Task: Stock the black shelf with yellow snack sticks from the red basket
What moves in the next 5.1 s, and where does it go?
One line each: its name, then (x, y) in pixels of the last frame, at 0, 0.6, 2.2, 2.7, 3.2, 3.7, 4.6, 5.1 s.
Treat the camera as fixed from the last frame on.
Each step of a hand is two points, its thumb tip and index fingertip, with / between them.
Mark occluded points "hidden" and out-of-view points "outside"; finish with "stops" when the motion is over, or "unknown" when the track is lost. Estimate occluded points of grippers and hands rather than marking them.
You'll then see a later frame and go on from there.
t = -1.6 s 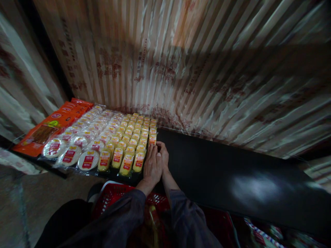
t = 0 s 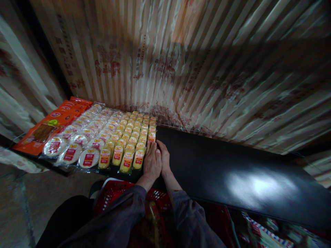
yellow wrapped snack stick: hidden hidden hidden (131, 217) (128, 223) (134, 223) (131, 237) (131, 228)
left hand: (157, 151)/(156, 143) (158, 181)/(162, 172) (134, 226)/(133, 222) (132, 205)/(130, 202) (130, 211)/(130, 205) (129, 228)/(129, 220) (126, 232)/(129, 227) unknown
right hand: (157, 149)/(155, 142) (159, 176)/(155, 164) unknown

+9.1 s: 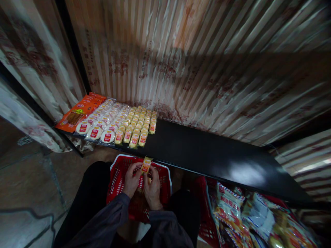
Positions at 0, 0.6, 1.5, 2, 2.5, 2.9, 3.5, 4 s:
yellow wrapped snack stick: (146, 165) (154, 149) (154, 139) (154, 136) (153, 133) stops
left hand: (141, 171)/(143, 166) (146, 155)/(150, 151) (153, 148)/(156, 143) (155, 146)/(156, 141) (156, 145)/(156, 139) (156, 143)/(156, 137) stops
right hand: (146, 174)/(148, 166) (154, 156)/(156, 151) (155, 143)/(156, 139) (156, 142)/(156, 137) (156, 140)/(156, 134) (156, 139)/(155, 133) (157, 140)/(154, 135) (156, 140)/(154, 132)

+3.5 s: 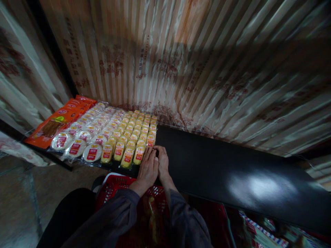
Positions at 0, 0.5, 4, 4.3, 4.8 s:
yellow wrapped snack stick: hidden hidden hidden (129, 223) (123, 225)
left hand: (156, 158)/(157, 150) (156, 159)/(156, 150) (131, 225)/(134, 227) (130, 227)/(131, 220) unknown
right hand: (156, 154)/(153, 148) (156, 154)/(153, 143) (125, 218)/(126, 216) (131, 226)/(126, 221) (124, 230)/(125, 218)

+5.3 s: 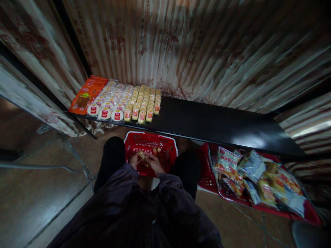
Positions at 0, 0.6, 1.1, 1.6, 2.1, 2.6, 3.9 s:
yellow wrapped snack stick: (142, 156) (146, 155) (145, 156) (147, 154) stops
right hand: (144, 158)/(144, 154) (144, 157)/(144, 154) (148, 154)/(146, 156) (150, 153)/(148, 155) (150, 153)/(149, 154) (151, 154)/(151, 154) (151, 153)/(151, 154)

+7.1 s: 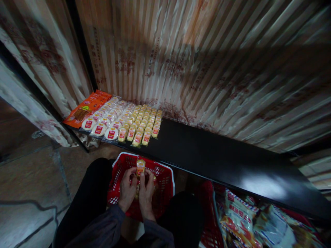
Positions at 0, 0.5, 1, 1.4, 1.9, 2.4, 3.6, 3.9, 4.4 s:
yellow wrapped snack stick: (140, 167) (148, 161) (152, 153) (156, 145) (157, 141) (157, 138) (155, 135) stops
left hand: (136, 176)/(138, 171) (141, 169)/(145, 163) (145, 160)/(150, 155) (149, 155)/(154, 148) (152, 151)/(156, 145) (153, 152)/(158, 144) stops
right hand: (143, 174)/(143, 172) (149, 167)/(150, 165) (155, 158)/(155, 157) (158, 149)/(159, 149) (159, 144)/(160, 144) (159, 141)/(160, 140) (158, 140)/(157, 139) (160, 139)/(159, 135) (160, 139)/(160, 133)

